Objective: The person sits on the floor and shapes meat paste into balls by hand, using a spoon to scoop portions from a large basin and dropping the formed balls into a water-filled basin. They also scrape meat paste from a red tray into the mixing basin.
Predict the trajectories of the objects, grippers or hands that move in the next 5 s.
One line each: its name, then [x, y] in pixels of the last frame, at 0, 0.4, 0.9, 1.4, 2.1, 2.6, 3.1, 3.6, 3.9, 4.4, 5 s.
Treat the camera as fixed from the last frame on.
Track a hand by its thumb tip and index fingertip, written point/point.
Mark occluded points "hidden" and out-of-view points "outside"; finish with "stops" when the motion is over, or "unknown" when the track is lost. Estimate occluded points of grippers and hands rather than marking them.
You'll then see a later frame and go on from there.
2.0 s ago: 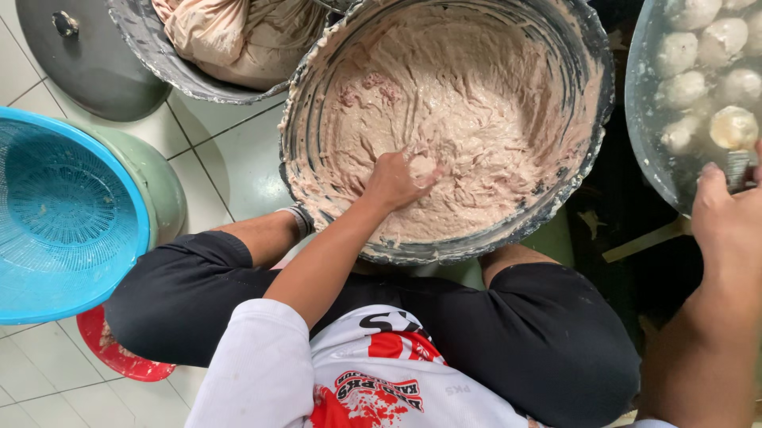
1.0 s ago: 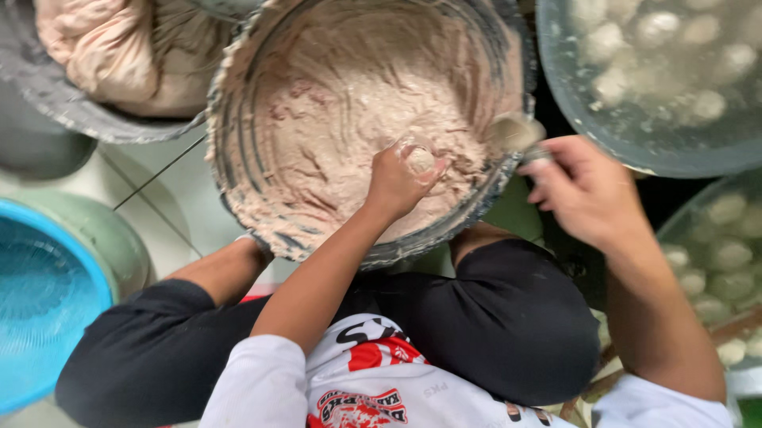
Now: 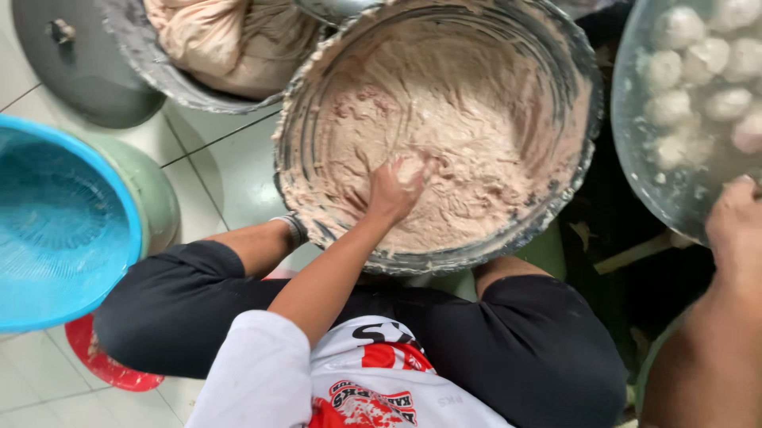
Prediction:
metal spoon with wrapped handle: [751, 164] [683, 172] [594, 182] [525, 220] [608, 196] [679, 177] [571, 199] [546, 214] [710, 190] outside [592, 191]
meat paste ball: hidden [404, 121] [468, 169] [499, 200] hidden hidden hidden hidden hidden hidden hidden
meat paste ball: hidden hidden hidden hidden hidden hidden [497, 183] [523, 196] [718, 155] hidden hidden
meat paste ball: hidden hidden hidden hidden hidden hidden hidden hidden hidden [407, 135] [482, 179]
left hand: [427, 168]/[406, 161] [428, 121]/[414, 118] [481, 179]/[479, 156] [506, 211]/[498, 192] [376, 130]/[356, 131] [474, 176]/[464, 174] [522, 196]/[508, 175] [517, 212]/[502, 190] [468, 197]/[449, 190] [430, 132]/[417, 136] [501, 186]/[496, 175]
right hand: [738, 172]/[741, 155] [723, 191]/[734, 179] [594, 202]/[605, 189] [536, 235]/[524, 206] [700, 193]/[715, 174] [664, 202]/[707, 180] [579, 216]/[575, 203] [554, 223]/[536, 201] [699, 207]/[703, 183] [736, 221]/[742, 213] [590, 209]/[604, 198]

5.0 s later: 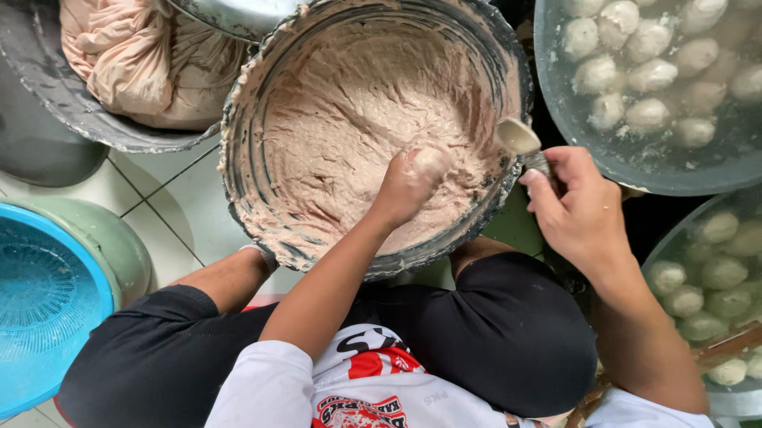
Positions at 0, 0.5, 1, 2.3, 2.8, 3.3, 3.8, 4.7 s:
metal spoon with wrapped handle: [530, 155] [490, 186] [606, 147] [583, 338] outside [676, 366] hidden hidden
wire skimmer with wooden handle: [741, 340] [741, 340] [741, 340] [741, 340] [728, 372] outside outside outside
meat paste ball: [430, 163] [466, 173] [603, 115] hidden hidden hidden hidden hidden
left hand: [449, 166]/[443, 157] [471, 179]/[463, 169] [383, 149]/[346, 126] [413, 242]/[379, 240] [379, 347]/[340, 327] outside [111, 414]/[95, 379] [107, 351]/[92, 322]
right hand: [531, 172]/[543, 159] [501, 201]/[489, 173] [606, 159]/[592, 143] [576, 332]/[586, 332] outside outside outside unknown

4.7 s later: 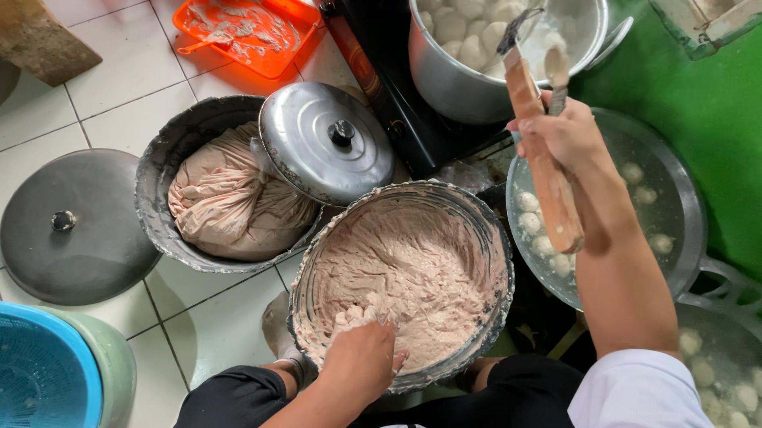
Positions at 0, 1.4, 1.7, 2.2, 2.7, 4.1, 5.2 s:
metal spoon with wrapped handle: [557, 83] [555, 66] [572, 60] [515, 91] [520, 77] hidden hidden
wire skimmer with wooden handle: [517, 69] [523, 56] [564, 46] [522, 62] [533, 36] hidden hidden
left hand: [405, 356]/[385, 341] [389, 362]/[372, 349] [382, 357]/[366, 345] [384, 369]/[368, 355] [387, 369]/[371, 355] [337, 426]/[281, 398] outside
right hand: [525, 123]/[519, 104] [534, 105]/[531, 109] [552, 93]/[551, 97] [520, 121]/[522, 92] [541, 113]/[535, 55] outside [457, 342]/[457, 330]

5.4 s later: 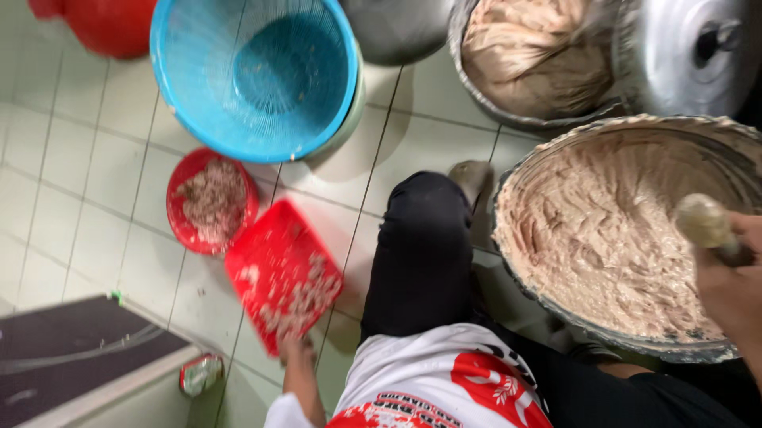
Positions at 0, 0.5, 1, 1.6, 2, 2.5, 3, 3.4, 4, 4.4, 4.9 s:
metal spoon with wrapped handle: [718, 235] outside outside outside outside outside outside outside outside outside outside
red rectangular plastic tray: [283, 276] [214, 337] [285, 17] outside outside outside outside outside outside outside outside
pink minced meat scraps: [304, 300] [262, 339] [317, 100] outside outside outside outside outside outside outside hidden
left hand: [290, 316]/[283, 315] [252, 368]/[251, 361] [279, 169]/[292, 153] [662, 211]/[659, 235] [755, 261]/[730, 208] outside [704, 246]/[710, 232] [661, 243]/[664, 217] [671, 224]/[698, 190] outside outside
right hand: [693, 242]/[704, 236] [745, 279]/[761, 267] outside outside outside outside outside outside outside outside outside

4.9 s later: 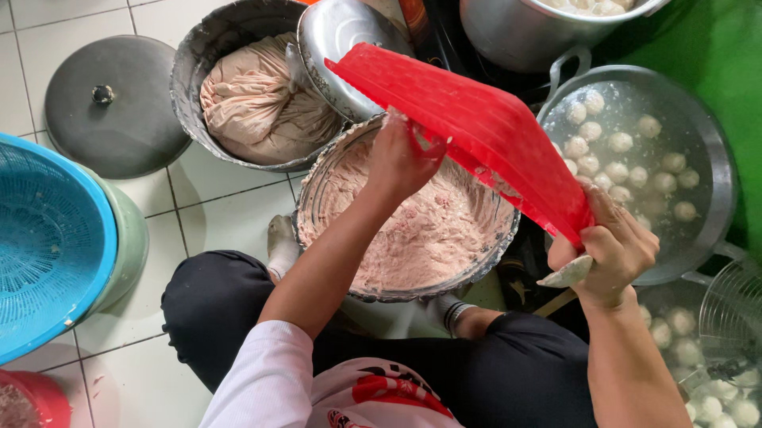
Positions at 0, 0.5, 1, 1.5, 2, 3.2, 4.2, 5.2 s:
metal spoon with wrapped handle: [569, 271] [563, 279] [570, 291] [562, 306] [565, 284] [635, 227] [552, 249] [609, 199]
red rectangular plastic tray: [470, 131] [441, 137] [432, 140] [408, 168] [423, 132] [568, 84] [458, 91] [553, 82]
pink minced meat scraps: hidden hidden hidden hidden hidden [582, 174] [526, 184] [420, 149]
left hand: [443, 142]/[430, 119] [452, 172]/[447, 155] [467, 176]/[460, 159] [463, 177]/[461, 155] [475, 172]/[477, 152] [423, 170]/[408, 144] [479, 162]/[497, 167] [377, 111]/[414, 105]
right hand: [579, 207]/[595, 241] [565, 201]/[586, 244] [550, 223]/[590, 252] [522, 248]/[577, 258] [536, 218]/[558, 220] [606, 189]/[612, 195] [527, 196]/[528, 197] [585, 165]/[594, 189]

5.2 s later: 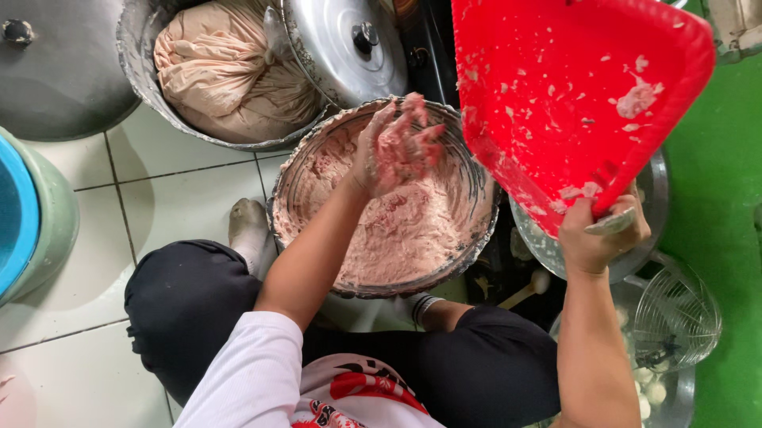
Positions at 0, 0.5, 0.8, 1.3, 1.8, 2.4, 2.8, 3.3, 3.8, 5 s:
metal spoon with wrapped handle: [612, 221] [604, 231] [591, 234] [615, 272] [680, 262] [628, 269] [521, 116] [429, 178] [503, 155] [447, 165]
red rectangular plastic tray: [571, 101] [552, 108] [512, 100] [562, 136] [594, 144] [150, 27] outside outside outside [87, 386]
pink minced meat scraps: [405, 145] [385, 179] stops
left hand: [388, 107]/[420, 104] [479, 145]/[469, 130] [589, 153]/[589, 118] [511, 222]/[505, 209] [486, 236]/[483, 223] [186, 129]/[212, 146] outside outside outside outside
right hand: [593, 186]/[598, 210] [585, 198]/[594, 216] [584, 197]/[593, 215] [605, 229]/[608, 241] [628, 218]/[641, 213] [663, 274]/[705, 254] [561, 139]/[557, 138] [446, 191]/[440, 177] [499, 168]/[510, 163] [457, 178]/[459, 170]

